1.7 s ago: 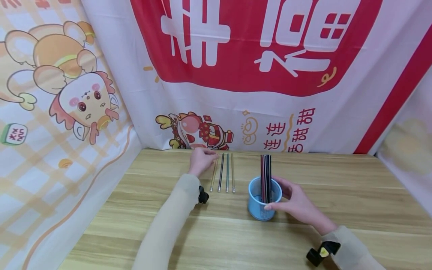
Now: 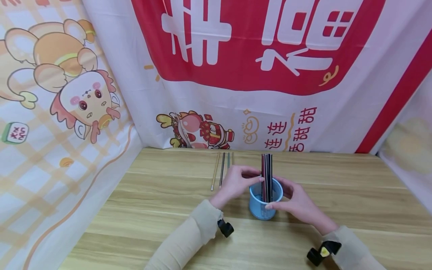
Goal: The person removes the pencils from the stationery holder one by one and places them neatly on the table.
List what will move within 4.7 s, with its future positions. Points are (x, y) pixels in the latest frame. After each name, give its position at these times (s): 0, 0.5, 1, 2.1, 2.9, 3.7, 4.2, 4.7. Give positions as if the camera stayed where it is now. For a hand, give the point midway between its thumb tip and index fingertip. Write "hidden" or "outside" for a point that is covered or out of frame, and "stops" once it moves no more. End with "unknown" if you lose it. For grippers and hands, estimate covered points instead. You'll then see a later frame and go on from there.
black pencil: hidden (261, 177) (260, 177) (256, 170) (251, 163) (238, 160) (223, 161) (213, 159)
left hand: (259, 175) (260, 175) (258, 172) (252, 162) (246, 153) (233, 147) (219, 150) (211, 149)

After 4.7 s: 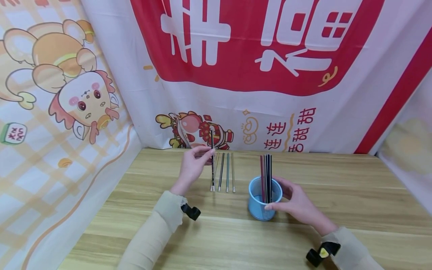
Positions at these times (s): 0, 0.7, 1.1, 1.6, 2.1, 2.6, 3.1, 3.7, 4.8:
black pencil: (213, 160) (206, 158) (207, 160) (205, 165) (206, 168) (206, 170) stops
left hand: (210, 149) (206, 146) (207, 148) (205, 153) (205, 158) (206, 161) (207, 162) (207, 162) (208, 150)

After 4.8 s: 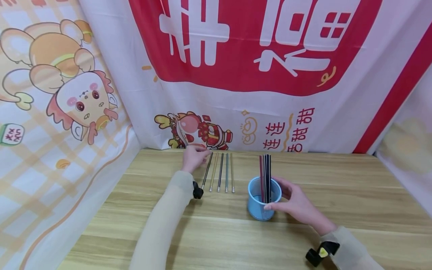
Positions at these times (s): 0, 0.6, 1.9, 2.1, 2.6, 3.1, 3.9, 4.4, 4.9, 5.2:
red pencil: (261, 178) (261, 178) (261, 178) (261, 178) (263, 179) (261, 178) (259, 175) (256, 172) (254, 170) (251, 168)
left hand: (207, 150) (224, 149) (260, 176) (260, 176) (261, 175) (259, 173) (255, 169) (253, 166) (251, 162) (248, 158)

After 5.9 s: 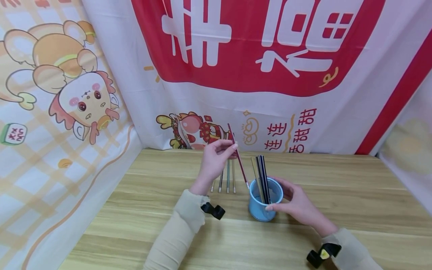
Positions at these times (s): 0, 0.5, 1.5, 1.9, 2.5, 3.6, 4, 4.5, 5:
red pencil: (238, 156) (224, 152) (196, 155) (194, 160) (194, 164) (198, 167) stops
left hand: (232, 144) (218, 139) (194, 144) (193, 149) (194, 152) (198, 159) stops

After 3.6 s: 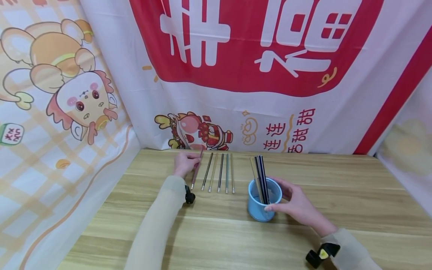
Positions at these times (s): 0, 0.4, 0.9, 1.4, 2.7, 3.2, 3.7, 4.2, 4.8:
left hand: (197, 159) (198, 161) (198, 162) (198, 162) (209, 147) (239, 164) (250, 172) (254, 174) (255, 174)

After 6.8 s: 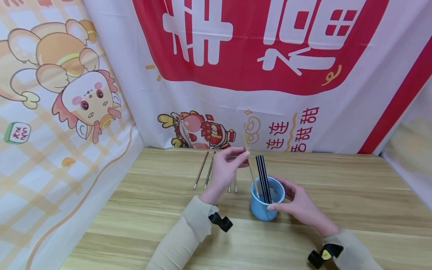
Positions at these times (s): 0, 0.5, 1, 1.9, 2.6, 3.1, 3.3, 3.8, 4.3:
tan yellow pencil: (251, 165) (236, 158) (227, 158) (208, 157) (193, 154) (187, 153) (186, 156) (190, 162) (190, 165)
left hand: (244, 151) (228, 142) (221, 146) (204, 144) (190, 139) (186, 140) (186, 143) (191, 150) (190, 153)

